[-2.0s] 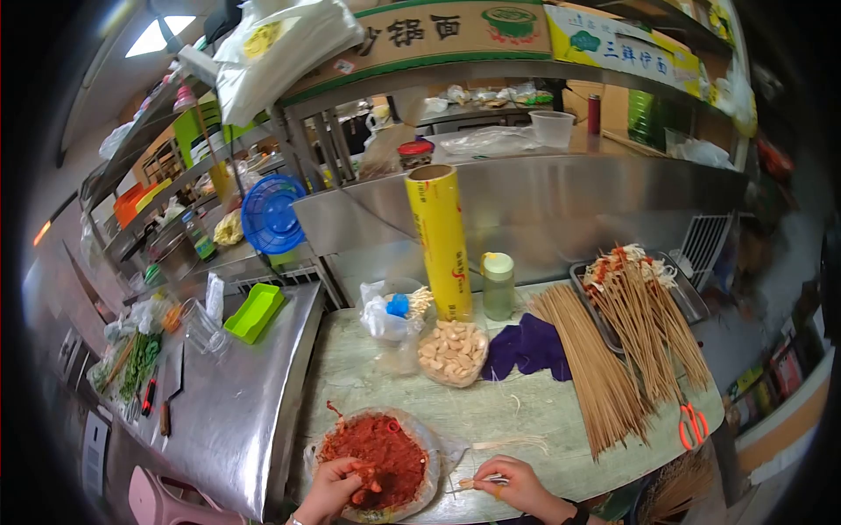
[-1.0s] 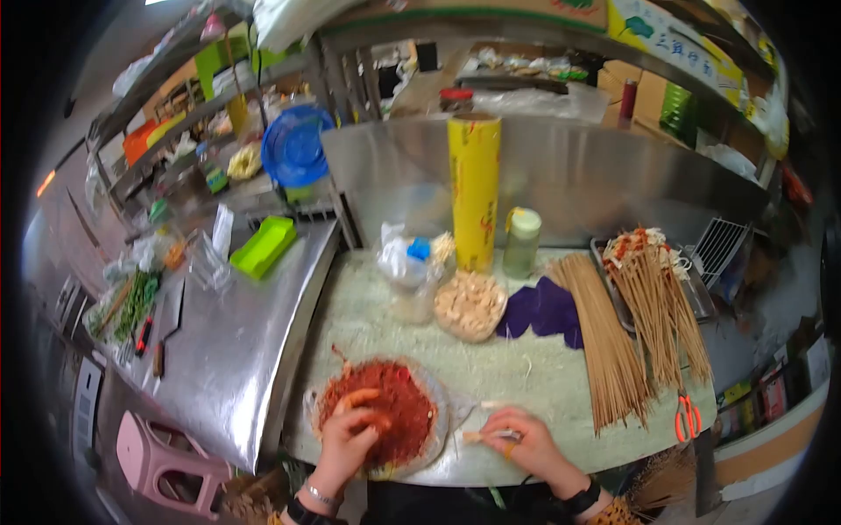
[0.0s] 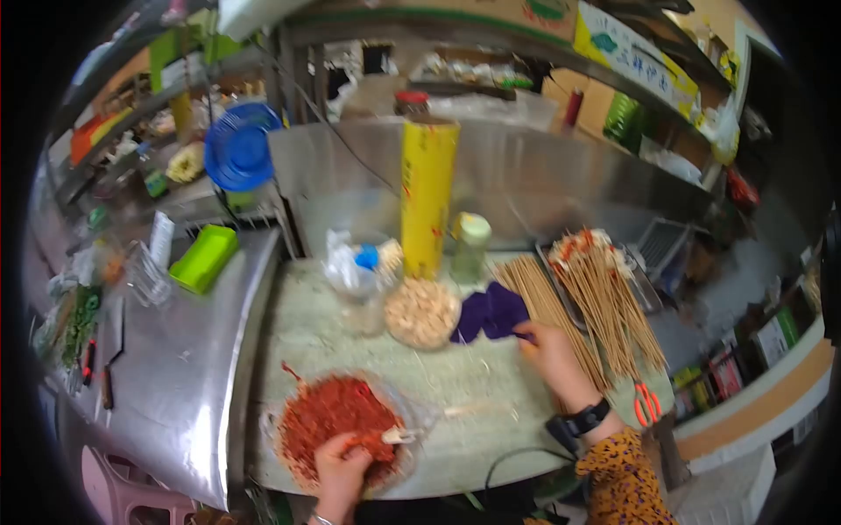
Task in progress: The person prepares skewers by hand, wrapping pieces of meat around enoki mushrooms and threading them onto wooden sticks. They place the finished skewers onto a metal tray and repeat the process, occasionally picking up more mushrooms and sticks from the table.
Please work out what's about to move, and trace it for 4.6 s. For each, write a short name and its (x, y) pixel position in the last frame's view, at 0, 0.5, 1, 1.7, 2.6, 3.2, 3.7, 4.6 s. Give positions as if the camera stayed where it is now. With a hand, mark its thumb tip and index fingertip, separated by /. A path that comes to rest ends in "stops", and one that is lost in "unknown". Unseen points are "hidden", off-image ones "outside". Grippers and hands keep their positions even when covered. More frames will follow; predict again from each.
small enoki mushroom bunch: (399, 436) (392, 433) (360, 410) (379, 423) (384, 419) (376, 417) (365, 411) (356, 404)
red marinated meat piece: (376, 444) (370, 440) (344, 428) (358, 433) (366, 432) (360, 432) (351, 428) (343, 424)
pair of wooden skewers: hidden hidden (534, 356) (508, 391) (499, 387) (506, 415) (498, 409) (435, 479)
left hand: (372, 448)/(374, 437) (367, 446)/(365, 429) (346, 431)/(342, 418) (353, 443)/(352, 423) (363, 443)/(364, 423) (354, 441)/(355, 422) (349, 436)/(350, 420) (344, 438)/(339, 417)
right hand: (523, 342)/(522, 330) (567, 340)/(567, 342) (525, 369)/(516, 369) (456, 410)/(436, 420) (447, 391)/(434, 402) (444, 411)/(431, 420) (463, 402)/(446, 411) (410, 465)/(399, 458)

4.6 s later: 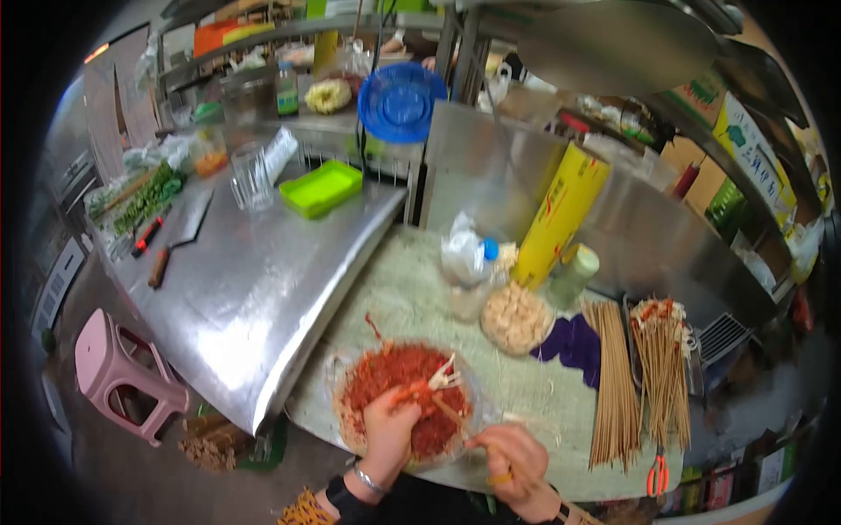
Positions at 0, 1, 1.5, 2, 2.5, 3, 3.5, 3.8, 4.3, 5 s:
small enoki mushroom bunch: (443, 378) (445, 380) (448, 383) (450, 386) (454, 387) (449, 381) (437, 373) (645, 313) hidden hidden
red marinated meat piece: (422, 392) (425, 394) (428, 395) (430, 397) (434, 399) (431, 400) (424, 395) (633, 319) hidden hidden
pair of wooden skewers: (506, 467) (500, 469) (498, 467) (494, 472) (498, 475) (529, 482) (525, 440) (664, 394) hidden hidden
left hand: (417, 405)/(421, 385) (419, 408)/(423, 387) (422, 410)/(427, 389) (422, 413)/(428, 391) (427, 413)/(432, 394) (424, 410)/(407, 370) (410, 399)/(394, 365) (424, 418)/(407, 374) (442, 414)/(437, 374) (399, 412)/(403, 382)
right hand: (488, 448)/(482, 439) (470, 449)/(465, 440) (479, 460)/(467, 446) (479, 459)/(472, 443) (470, 441)/(465, 428) (490, 449)/(487, 435) (530, 448)/(519, 439) (681, 412)/(673, 403) (695, 358)/(691, 351) (525, 419)/(524, 408)

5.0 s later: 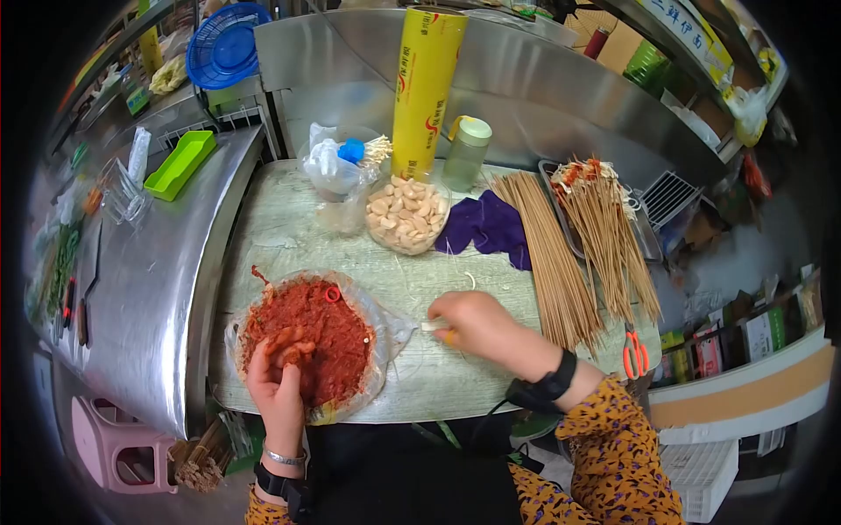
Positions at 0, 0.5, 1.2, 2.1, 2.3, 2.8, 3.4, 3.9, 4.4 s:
long enoki mushroom bunch: (434, 325) (491, 291) (412, 345) (400, 350) (397, 354) (434, 360) stops
left hand: (289, 364)/(280, 330) (295, 365)/(285, 334) (401, 371)/(404, 348) (375, 368)/(378, 344) (369, 375)/(374, 349) (254, 358)/(253, 344) (291, 316)/(288, 301) (276, 321)/(276, 317) (273, 322)/(282, 309)
right hand: (440, 329)/(434, 316) (491, 303)/(483, 294) (435, 349)/(430, 340) (407, 357)/(400, 343) (404, 363)/(401, 344) (444, 363)/(445, 358) stops

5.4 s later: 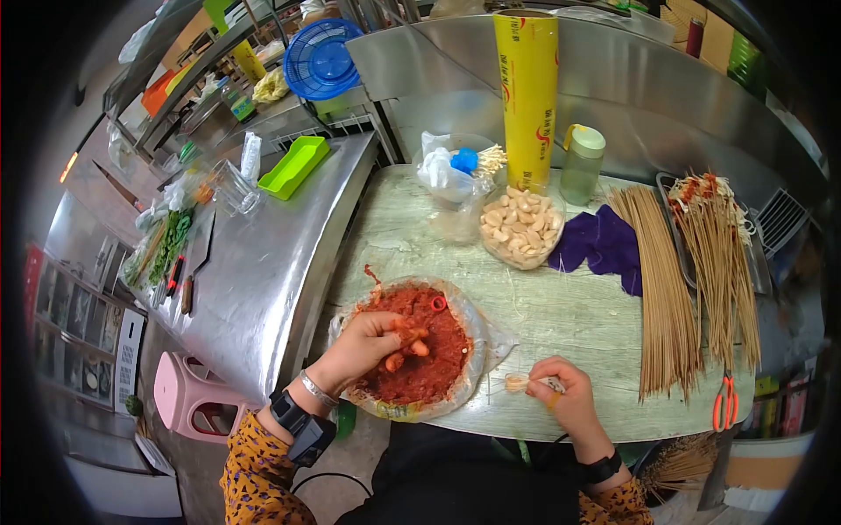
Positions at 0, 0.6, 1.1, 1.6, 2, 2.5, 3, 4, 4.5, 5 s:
long enoki mushroom bunch: (522, 383) (521, 384) (517, 388) (428, 374) (448, 361) (448, 350) (448, 348) (445, 345) (454, 348) (453, 344)
red marinated meat piece: (406, 332) (404, 334) (402, 334) (410, 367) (426, 364) (423, 360) (422, 359) (423, 353) stops
pair of wooden skewers: hidden hidden hidden hidden hidden hidden (676, 282) (531, 343) (551, 334) (554, 324)
left hand: (410, 337)/(418, 340) (403, 340)/(411, 341) (401, 345)/(410, 334) (414, 367)/(428, 362) (419, 377)/(435, 363) (416, 367)/(423, 351) (415, 364)/(421, 348) (422, 365)/(426, 345) stops
right hand: (529, 388)/(534, 383) (531, 386)/(533, 380) (527, 389)/(532, 383) (442, 384)/(440, 375) (450, 372)/(451, 355) (660, 292)/(670, 295) (676, 277)/(675, 283) (525, 324)/(502, 340) (534, 314)/(515, 328) (533, 307)/(515, 326)

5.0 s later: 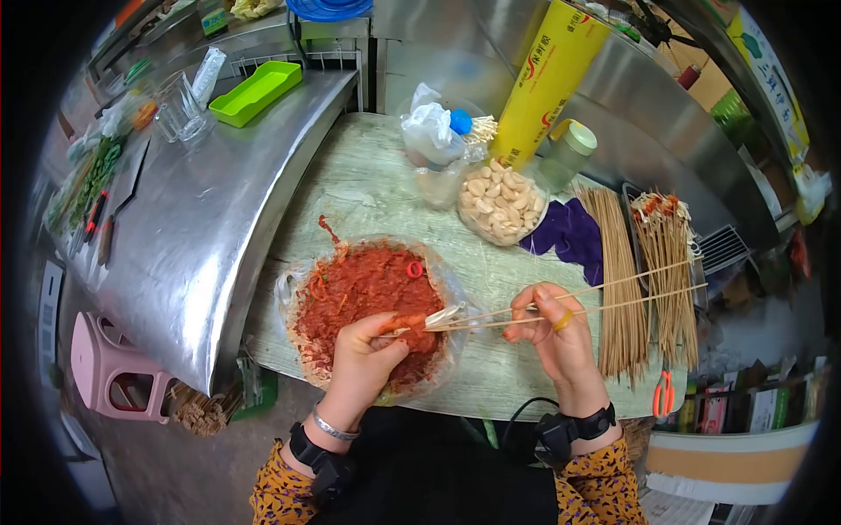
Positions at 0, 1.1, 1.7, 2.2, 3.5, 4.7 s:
long enoki mushroom bunch: (444, 318) (415, 290) (399, 276) (418, 288) hidden hidden
red marinated meat piece: (415, 329) (391, 318) (380, 309) (395, 315) hidden hidden
pair of wooden skewers: (568, 306) (530, 334) (513, 403) (505, 424) hidden hidden
left hand: (406, 343)/(416, 317) (383, 322)/(389, 301) (376, 325)/(374, 295) (383, 334)/(387, 304) (412, 358)/(403, 307) (433, 368)/(444, 325)
right hand: (548, 287)/(524, 304) (521, 318)/(500, 321) (488, 371)/(472, 357) (435, 365)/(432, 351) (710, 275)/(702, 265) (656, 312)/(660, 307)

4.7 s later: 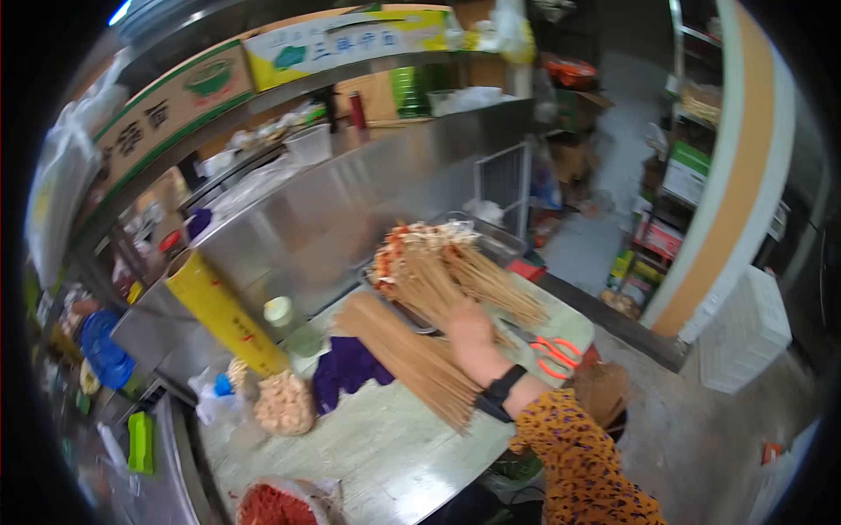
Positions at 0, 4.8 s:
bunch of finished meat and enoki skewers: (431, 282) (475, 257)
right hand: (464, 326)/(465, 316) (503, 313)/(516, 301)

